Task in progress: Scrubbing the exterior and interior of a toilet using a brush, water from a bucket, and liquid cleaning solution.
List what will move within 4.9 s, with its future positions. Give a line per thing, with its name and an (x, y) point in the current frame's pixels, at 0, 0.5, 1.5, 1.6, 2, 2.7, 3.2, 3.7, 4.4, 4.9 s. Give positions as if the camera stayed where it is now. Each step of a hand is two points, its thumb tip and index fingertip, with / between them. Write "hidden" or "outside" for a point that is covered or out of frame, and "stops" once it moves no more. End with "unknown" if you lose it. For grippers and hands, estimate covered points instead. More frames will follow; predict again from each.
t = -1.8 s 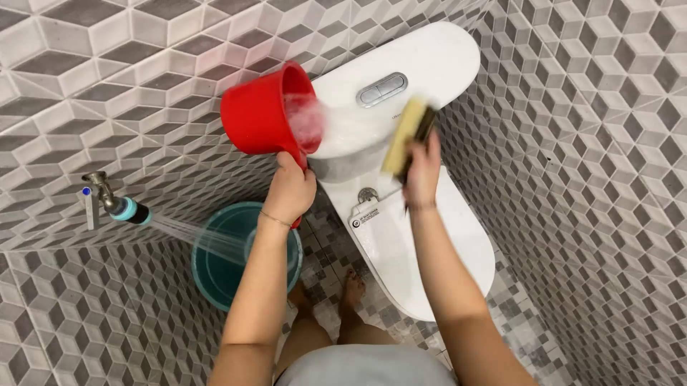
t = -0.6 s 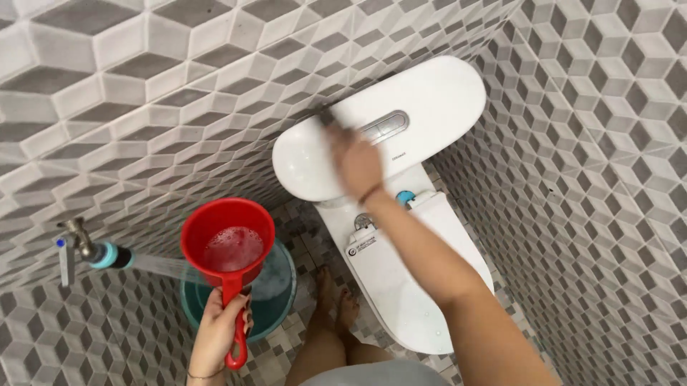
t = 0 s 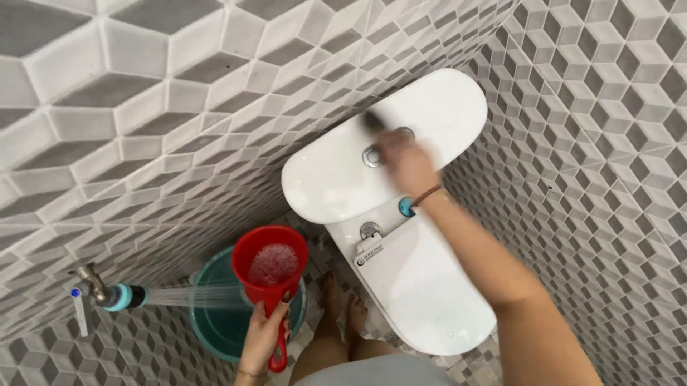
red plastic water dipper: (270, 266) (260, 273) (264, 265) (263, 266) (262, 267) (258, 271) (278, 267) (301, 269) (333, 266) (336, 262)
scrub brush with yellow bristles: (379, 129) (459, 93) (382, 177) (392, 176) (370, 182) (403, 120) (424, 130) (420, 182) (418, 172) (418, 166)
left hand: (285, 298)/(282, 306) (275, 308)/(275, 316) (281, 302)/(275, 304) (279, 302)/(275, 305) (278, 304)/(273, 305) (277, 307)/(273, 309) (283, 313)/(286, 309) (295, 309)/(290, 314) (324, 304)/(324, 303) (332, 301)/(329, 304)
right hand: (392, 157)/(380, 136) (450, 110)/(462, 88) (388, 195)/(381, 179) (397, 192)/(396, 179) (381, 202)/(374, 191) (407, 149)/(402, 119) (428, 142)/(444, 141) (414, 195)/(436, 191) (412, 185)/(430, 176) (413, 174)/(430, 169)

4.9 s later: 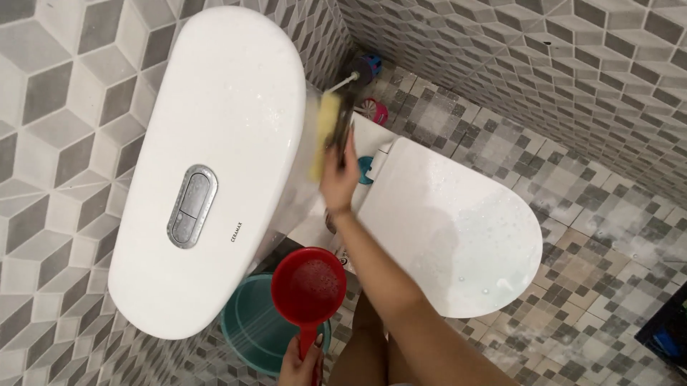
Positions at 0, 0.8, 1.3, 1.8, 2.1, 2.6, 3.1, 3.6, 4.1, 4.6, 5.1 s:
red plastic water dipper: (309, 288) (301, 307) (303, 335) (292, 352) (292, 362) (295, 363) (296, 351) (327, 267) (339, 256) (341, 263) (340, 267)
scrub brush with yellow bristles: (333, 134) (323, 207) (344, 188) (311, 247) (302, 240) (280, 276) (375, 211) (385, 203) hidden hidden hidden
left hand: (318, 338)/(318, 341) (313, 353)/(317, 353) (317, 376)/(317, 376) outside outside outside outside/(315, 384) (356, 323)/(349, 304) (367, 292)/(352, 276) (364, 301)/(358, 287) (358, 302)/(348, 285)
right hand: (333, 149)/(351, 128) (323, 205)/(339, 193) (337, 187)/(348, 179) (306, 245)/(325, 229) (302, 240)/(326, 228) (289, 284)/(277, 263) (366, 227)/(372, 197) (380, 229)/(388, 203) (345, 162)/(337, 152) (360, 179)/(355, 170) (367, 161)/(365, 153)

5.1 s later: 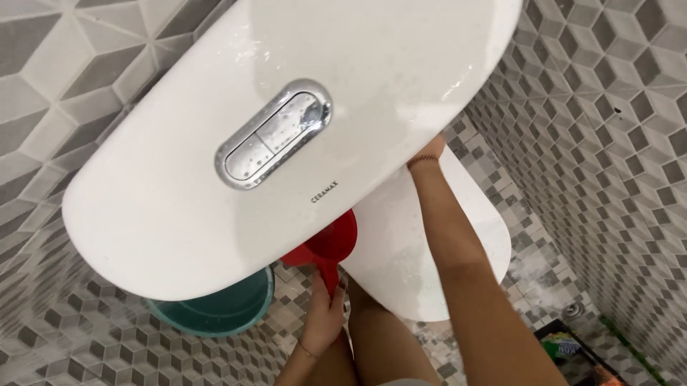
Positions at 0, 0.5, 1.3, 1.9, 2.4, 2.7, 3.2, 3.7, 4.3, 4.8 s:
red plastic water dipper: (327, 242) (317, 251) (254, 273) (249, 299) (284, 278) (306, 255) (337, 226) (363, 221) (353, 239) (356, 235)
scrub brush with yellow bristles: hidden hidden (348, 194) (362, 276) (361, 230) (379, 205) (374, 196) (479, 226) (477, 280) (491, 291)
left hand: (338, 284)/(331, 264) (327, 292)/(318, 271) (269, 317)/(265, 297) (264, 347)/(265, 335) (285, 333)/(288, 318) (303, 324)/(304, 300) (336, 294)/(334, 279) (359, 291)/(355, 265) (327, 310)/(332, 280) (330, 299)/(320, 265)
right hand: (388, 142)/(386, 133) (378, 165)/(380, 157) (342, 191)/(346, 183) (373, 276)/(370, 268) (366, 240)/(373, 225) (374, 224)/(382, 207) (375, 210)/(383, 191) (461, 235)/(478, 223) (449, 275)/(473, 273) (458, 287)/(483, 285)

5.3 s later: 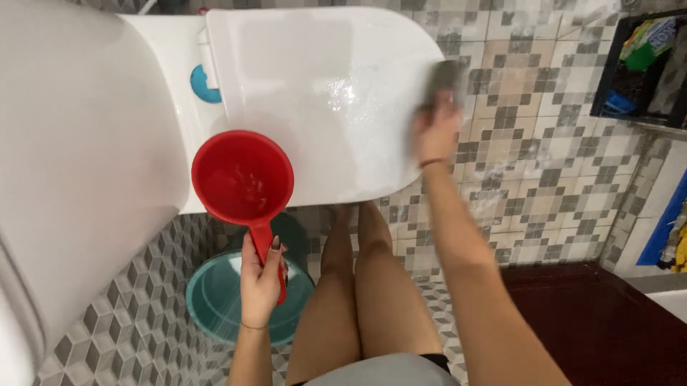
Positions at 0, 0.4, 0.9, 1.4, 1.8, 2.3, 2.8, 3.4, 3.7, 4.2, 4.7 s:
red plastic water dipper: (244, 180) (213, 182) (189, 199) (199, 196) (198, 207) (212, 201) (223, 227) (207, 249) (218, 263) (232, 268) (220, 288)
scrub brush with yellow bristles: (442, 91) (452, 70) (405, 21) outside (276, 17) (343, 10) (294, 189) (353, 185) (487, 121) (446, 138) (502, 195)
left hand: (274, 245)/(271, 229) (260, 250)/(252, 233) (254, 247)/(249, 241) (267, 241)/(260, 235) (266, 245)/(257, 237) (283, 247)/(271, 235) (284, 273)/(274, 267) (266, 286)/(253, 281) (270, 302)/(267, 303) (284, 306)/(276, 300) (273, 328)/(268, 319)
right hand: (419, 120)/(434, 98) (420, 103)/(437, 80) (384, 65)/(397, 49) (311, 47)/(323, 21) (280, 64)/(272, 27) (340, 54)/(342, 17) (308, 189)/(312, 184) (355, 195)/(362, 189) (473, 138)/(501, 127) (438, 146)/(446, 140) (476, 212)/(483, 195)

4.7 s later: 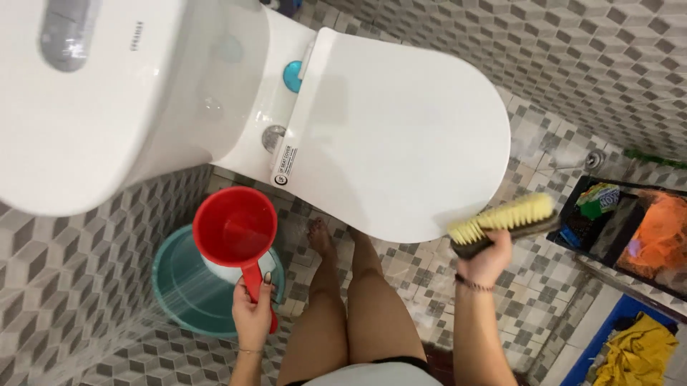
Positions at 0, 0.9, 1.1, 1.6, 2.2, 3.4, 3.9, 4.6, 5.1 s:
red plastic water dipper: (235, 228) (259, 250) (273, 200) outside outside (170, 306) (166, 319) (223, 283) (245, 286)
scrub brush with yellow bristles: (503, 224) (236, 102) (378, 108) (277, 58) outside (172, 184) outside (328, 38) (332, 46)
left hand: (266, 283)/(260, 276) (256, 339)/(263, 303) (282, 306)/(280, 269) (230, 140)/(203, 86) (131, 326)/(116, 306) (220, 361)/(213, 343) (219, 373)/(215, 364) (260, 334)/(230, 316) (274, 342)/(248, 322)
right hand: (481, 231)/(488, 222) (238, 135)/(242, 87) (361, 113)/(376, 83) outside (248, 54)/(266, 10) (195, 173)/(165, 181) (183, 26)/outside (323, 31)/(340, 11) (332, 47)/(350, 32)

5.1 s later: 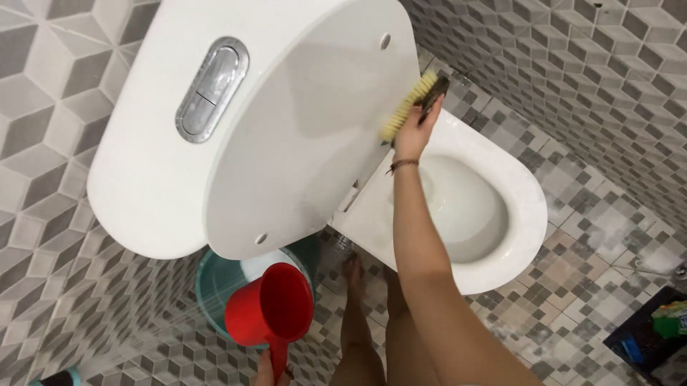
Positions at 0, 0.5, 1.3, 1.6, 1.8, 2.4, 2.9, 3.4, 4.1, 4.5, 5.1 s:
red plastic water dipper: (270, 308) (283, 299) (257, 317) (244, 317) (238, 320) (250, 317) (283, 305) (315, 292) (322, 288) (317, 282) (332, 287)
scrub brush with yellow bristles: (416, 107) (427, 86) (335, 205) (290, 215) (336, 206) (371, 217) (376, 187) (409, 140) (415, 127) (442, 130) (443, 124)
left hand: (284, 374)/(265, 345) (298, 368)/(281, 336) (266, 383)/(252, 351) (252, 385)/(246, 364) outside/(238, 366) (254, 384)/(245, 353) (286, 368)/(275, 342) (324, 351)/(312, 324) (330, 347)/(321, 329) (325, 345)/(315, 325) (339, 351)/(338, 334)
right hand: (416, 109)/(439, 96) (421, 96)/(445, 83) (328, 213)/(344, 202) (285, 239)/(311, 224) (325, 216)/(350, 207) (363, 221)/(369, 201) (380, 182)/(388, 181) (398, 149)/(411, 132) (415, 140)/(429, 123) (439, 145)/(449, 133) (425, 143)/(441, 124)

